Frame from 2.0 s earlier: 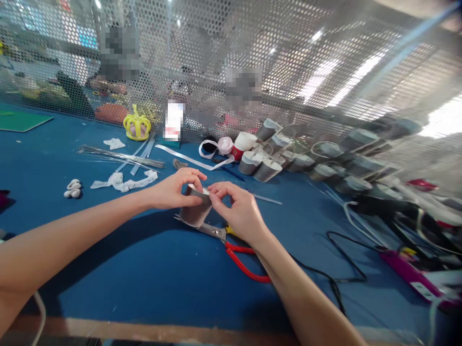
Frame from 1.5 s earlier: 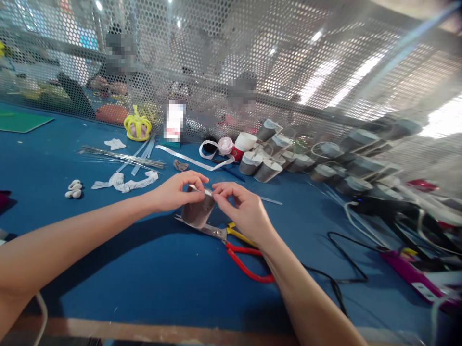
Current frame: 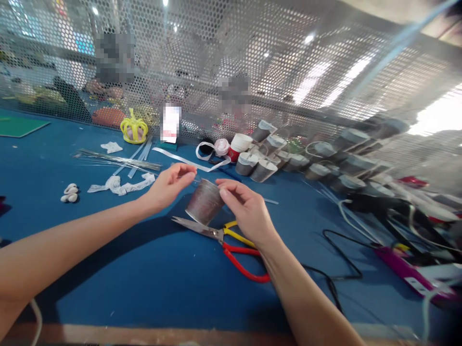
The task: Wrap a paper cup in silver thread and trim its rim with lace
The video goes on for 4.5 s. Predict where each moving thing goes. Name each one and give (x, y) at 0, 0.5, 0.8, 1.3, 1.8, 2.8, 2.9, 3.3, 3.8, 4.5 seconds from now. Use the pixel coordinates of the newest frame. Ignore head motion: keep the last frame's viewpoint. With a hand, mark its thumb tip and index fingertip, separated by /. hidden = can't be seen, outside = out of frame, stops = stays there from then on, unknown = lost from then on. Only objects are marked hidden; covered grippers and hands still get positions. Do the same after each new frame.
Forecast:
paper cup wrapped in silver thread: (204, 202) (204, 203) (202, 203) (203, 202) (201, 201) (198, 213) (200, 211) (199, 197) (183, 176) (190, 180)
scissors with red and yellow handles: (219, 235) (219, 235) (219, 235) (219, 235) (219, 235) (219, 235) (219, 235) (219, 235) (221, 238) (254, 242)
left hand: (195, 174)/(195, 171) (210, 197)/(212, 193) (212, 203)/(210, 193) (213, 201)/(213, 195) (212, 196)/(210, 194) (202, 194)/(215, 214) (206, 197)/(215, 207) (203, 188)/(203, 188) (186, 167)/(188, 171) (193, 182)/(199, 168)
right hand: (222, 190)/(218, 193) (220, 193)/(217, 197) (227, 184)/(214, 193) (230, 181)/(214, 194) (221, 189)/(218, 194) (217, 197)/(214, 205) (217, 193)/(218, 206) (226, 184)/(225, 189) (251, 260)/(226, 225) (243, 271)/(240, 232)

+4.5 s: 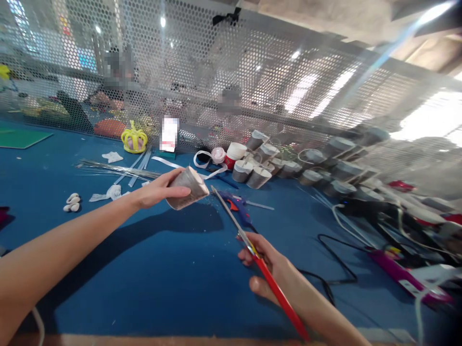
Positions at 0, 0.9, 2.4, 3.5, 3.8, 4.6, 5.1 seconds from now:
paper cup wrapped in silver thread: (188, 188) (189, 190) (194, 203) (194, 202) (192, 195) (189, 191) (188, 191)
scissors with red and yellow handles: (249, 247) (244, 249) (232, 221) (219, 229) stops
blue hot glue gun: (235, 203) (235, 203) (235, 203) (235, 203) (236, 201) (250, 199) (245, 202)
left hand: (191, 190)/(196, 176) (191, 199)/(200, 178) (206, 200)/(202, 193) (204, 214)/(204, 191) (200, 196)/(197, 187) (200, 199)/(187, 182) (200, 198)/(190, 182)
right hand: (240, 275)/(236, 238) (235, 279)/(236, 242) (219, 231)/(231, 218) (206, 198)/(206, 210) (238, 192)/(236, 196) (230, 206)/(225, 210) (227, 208)/(230, 224)

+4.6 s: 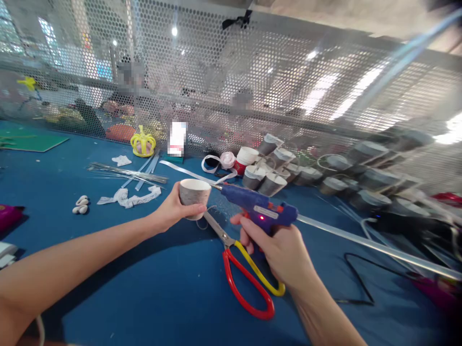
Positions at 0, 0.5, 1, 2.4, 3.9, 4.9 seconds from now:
blue hot glue gun: (263, 210) (256, 213) (258, 213) stops
right hand: (239, 217)/(233, 221) (236, 219)/(239, 237) (238, 219)/(239, 239) (244, 230)/(233, 230) (243, 233)/(230, 227) (239, 231)/(231, 232)

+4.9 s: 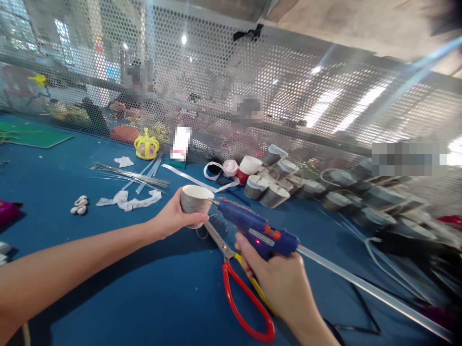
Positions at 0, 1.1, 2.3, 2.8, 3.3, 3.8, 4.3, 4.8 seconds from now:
paper cup wrapped in silver thread: (196, 205) (196, 205) (197, 208) (189, 198) (180, 182) (177, 177) (216, 245) (219, 216)
scissors with red and yellow handles: (227, 254) (227, 254) (227, 254) (227, 254) (227, 254) (227, 252) (252, 247) (256, 254)
blue hot glue gun: (260, 231) (257, 228) (261, 227) (270, 212) (258, 213) (262, 219) stops
left hand: (210, 216)/(198, 196) (209, 215)/(199, 196) (209, 218)/(203, 196) (199, 200)/(195, 190) (189, 190)/(177, 174) (188, 185)/(175, 168) (217, 272)/(218, 230) (212, 241)/(214, 208)
right hand: (240, 244)/(231, 243) (238, 235)/(242, 256) (238, 229)/(237, 246) (257, 213)/(261, 218) (261, 218)/(266, 218) (224, 248)/(226, 249) (249, 240)/(248, 240) (216, 225)/(213, 195)

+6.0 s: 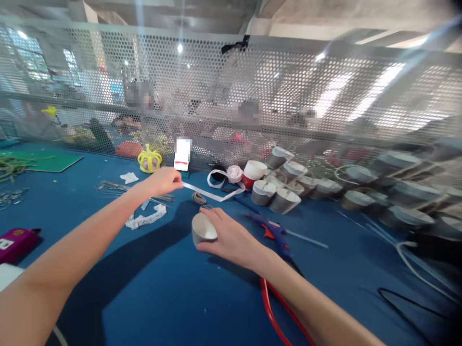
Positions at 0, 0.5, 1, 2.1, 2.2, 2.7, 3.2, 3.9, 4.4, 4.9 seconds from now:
white lace strip: (149, 218) (149, 218) (150, 220) (169, 266) (186, 318) (200, 305) (199, 274) (200, 262) (196, 253) (195, 249)
left hand: (182, 187)/(180, 189) (185, 198)/(186, 204) (170, 208)/(166, 206) (178, 263)/(173, 265) (188, 296)/(185, 308) (225, 301)/(214, 289) (184, 268)/(177, 267) (189, 265)/(188, 260) (185, 252)/(182, 251) (185, 245)/(182, 245)
right hand: (199, 248)/(198, 211) (227, 200)/(225, 204) (216, 212)/(214, 214) (193, 276)/(185, 292) (195, 269)/(182, 290) (206, 293)/(204, 292) (213, 274)/(220, 276) (213, 257)/(214, 261) (212, 253)/(209, 244) (210, 250)/(207, 244)

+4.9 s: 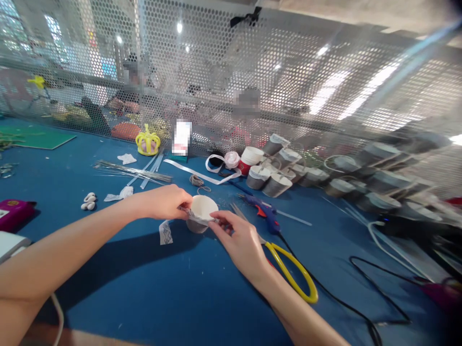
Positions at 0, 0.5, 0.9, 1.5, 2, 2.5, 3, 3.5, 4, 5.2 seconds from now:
paper cup wrapped in silver thread: (201, 214) (201, 214) (203, 214) (205, 243) (206, 263) (214, 256) (216, 256) (218, 252) (231, 236) (214, 250)
white lace strip: (198, 218) (198, 220) (198, 218) (205, 232) (205, 240) (210, 233) (213, 232) (216, 228) (228, 214) (218, 230)
left hand: (187, 216)/(184, 217) (184, 217)/(182, 218) (189, 211)/(185, 210) (194, 227)/(194, 228) (192, 242)/(186, 238) (201, 239)/(207, 224) (207, 237)/(194, 237) (207, 229)/(194, 220) (223, 228)/(207, 244) (219, 238)/(206, 233)
right hand: (210, 221)/(208, 217) (208, 224)/(205, 216) (209, 223)/(207, 222) (217, 236)/(220, 241) (220, 246)/(216, 239) (222, 230)/(229, 244) (225, 230)/(232, 243) (232, 225)/(234, 237) (248, 214)/(240, 218) (221, 238)/(226, 238)

